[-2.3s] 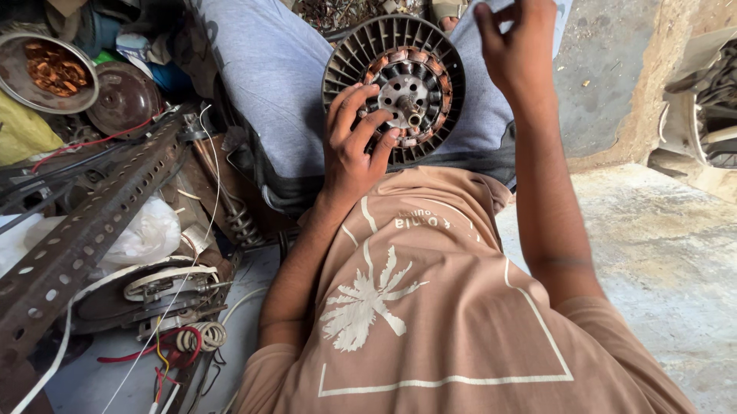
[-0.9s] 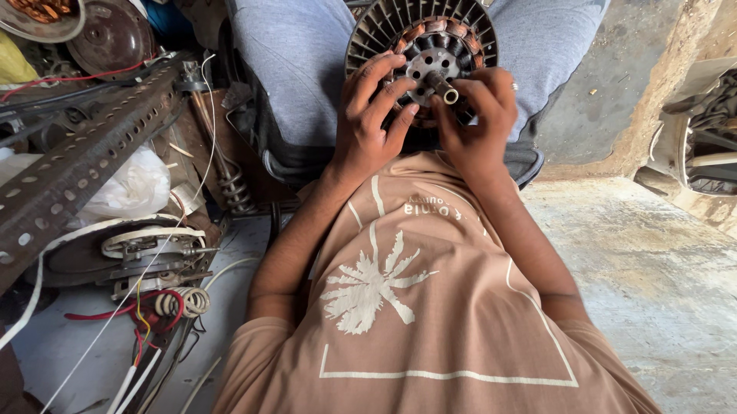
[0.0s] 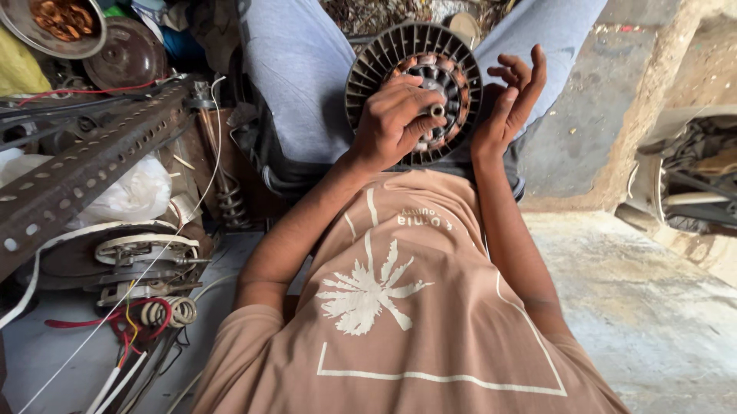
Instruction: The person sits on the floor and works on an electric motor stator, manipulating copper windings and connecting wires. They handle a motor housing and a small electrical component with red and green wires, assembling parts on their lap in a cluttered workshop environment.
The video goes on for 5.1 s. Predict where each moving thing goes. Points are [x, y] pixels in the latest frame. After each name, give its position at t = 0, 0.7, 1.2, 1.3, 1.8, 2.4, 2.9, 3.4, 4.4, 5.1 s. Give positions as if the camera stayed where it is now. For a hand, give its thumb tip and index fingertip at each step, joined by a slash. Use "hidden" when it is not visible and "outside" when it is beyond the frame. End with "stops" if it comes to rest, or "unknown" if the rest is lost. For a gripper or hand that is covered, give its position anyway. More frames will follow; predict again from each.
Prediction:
round copper-wound fan stator with shaft: [428, 101] [420, 121] [413, 120] [407, 122] [404, 119] [379, 120] outside [189, 16] [129, 53] [129, 53]
left hand: [446, 119]/[439, 96] [411, 53]/[420, 69] [407, 53]/[418, 66] [405, 54]/[416, 66] [401, 50]/[416, 62] [376, 50]/[389, 59] outside [163, 8]/[162, 11] [414, 95]/[425, 32] [470, 145]/[463, 54]
right hand: [515, 90]/[539, 55] [519, 85]/[535, 50] [402, 153]/[416, 150] [392, 148]/[405, 143] [404, 147]/[413, 144] [509, 62]/[510, 46] [532, 60]/[519, 56] [519, 57]/[519, 46] [426, 77]/outside [459, 117]/[460, 35]

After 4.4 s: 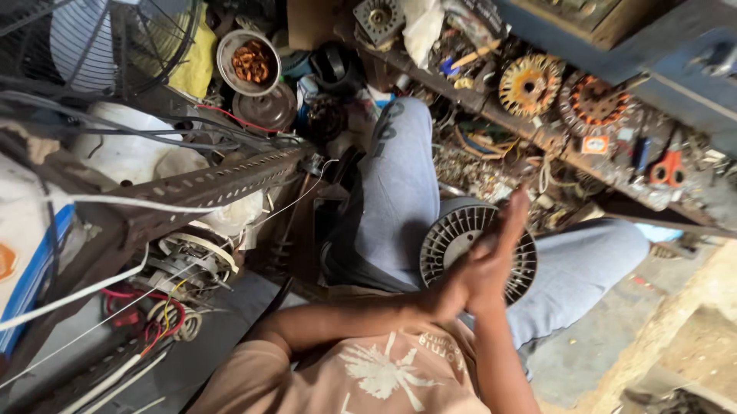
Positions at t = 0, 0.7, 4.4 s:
left hand: [484, 264]/[509, 226] [513, 327]/[535, 263] [404, 153]/[411, 138]
right hand: [498, 257]/[530, 204] [516, 304]/[536, 248] [491, 202]/[490, 203]

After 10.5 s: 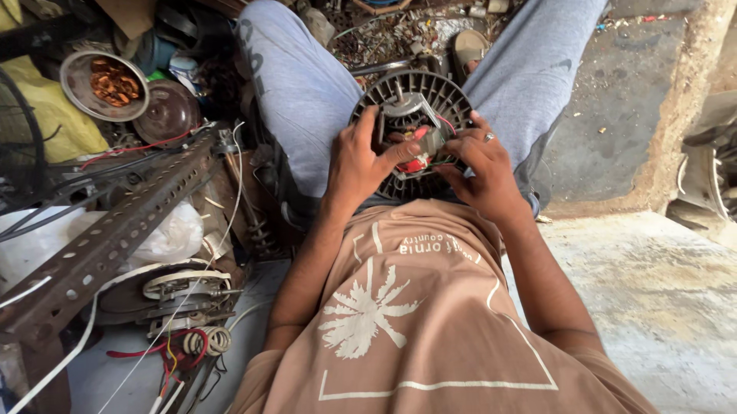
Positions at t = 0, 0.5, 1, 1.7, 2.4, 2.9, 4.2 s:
left hand: [419, 149]/[389, 113] [411, 147]/[391, 118] [405, 144]/[371, 101] [457, 188]/[458, 175] [431, 191]/[433, 189] [438, 235]/[443, 222] [338, 153]/[334, 131]
right hand: [440, 169]/[447, 155] [463, 180]/[471, 175] [539, 161]/[545, 160] [514, 187]/[513, 169] [545, 166]/[524, 166] [473, 202]/[481, 204] [406, 178]/[406, 124]

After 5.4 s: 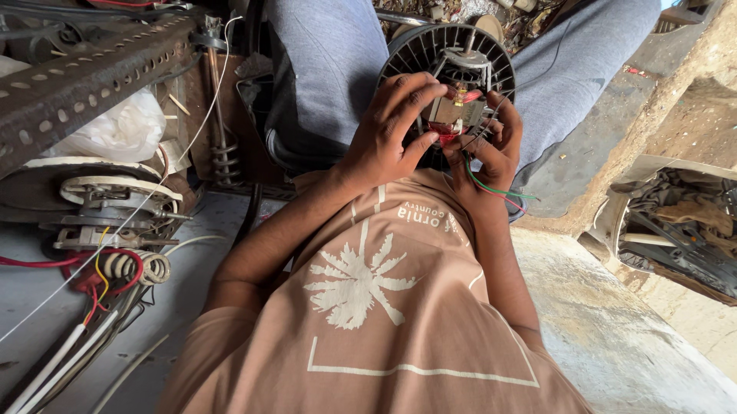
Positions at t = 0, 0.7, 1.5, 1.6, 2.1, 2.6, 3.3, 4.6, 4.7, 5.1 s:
small metal motor with red and green wires: [458, 101] [457, 100] [455, 99] [455, 99] [453, 97] [456, 99] [450, 100] [467, 112] stops
left hand: [434, 136]/[441, 88] [435, 132]/[439, 78] [428, 135]/[438, 82] [430, 139]/[437, 84] [430, 156]/[458, 93] [434, 162]/[465, 97] [447, 159]/[452, 77] [433, 55]/[435, 50] [434, 51]/[432, 50] [449, 51]/[431, 54]
right hand: [444, 141]/[463, 134] [440, 149]/[453, 144] [446, 120]/[472, 105] [449, 112]/[476, 99] [553, 112]/[565, 91] [553, 64]/[548, 60] [517, 134]/[556, 100] [467, 160]/[522, 119] stops

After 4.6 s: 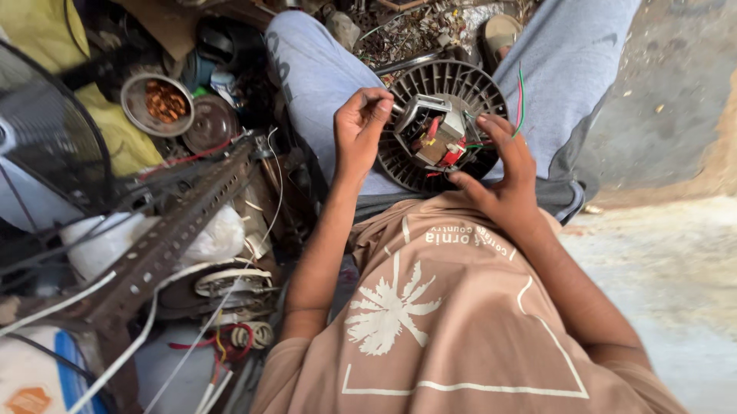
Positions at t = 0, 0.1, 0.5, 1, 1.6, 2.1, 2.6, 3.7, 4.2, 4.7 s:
left hand: [389, 102]/[391, 97] [388, 100]/[390, 98] [397, 94]/[390, 101] [400, 99]/[393, 104] [384, 94]/[387, 107] [379, 123]/[376, 134] [381, 122]/[377, 132] [377, 124]/[373, 134] [369, 118]/[367, 141] [375, 124]/[374, 130]
right hand: [452, 174]/[483, 120] [461, 170]/[488, 118] [460, 173]/[487, 118] [460, 173]/[488, 118] [444, 186]/[479, 120] [454, 178]/[446, 102] [447, 179]/[446, 103] [520, 139]/[532, 111] [499, 139]/[502, 126] [485, 144]/[490, 129]

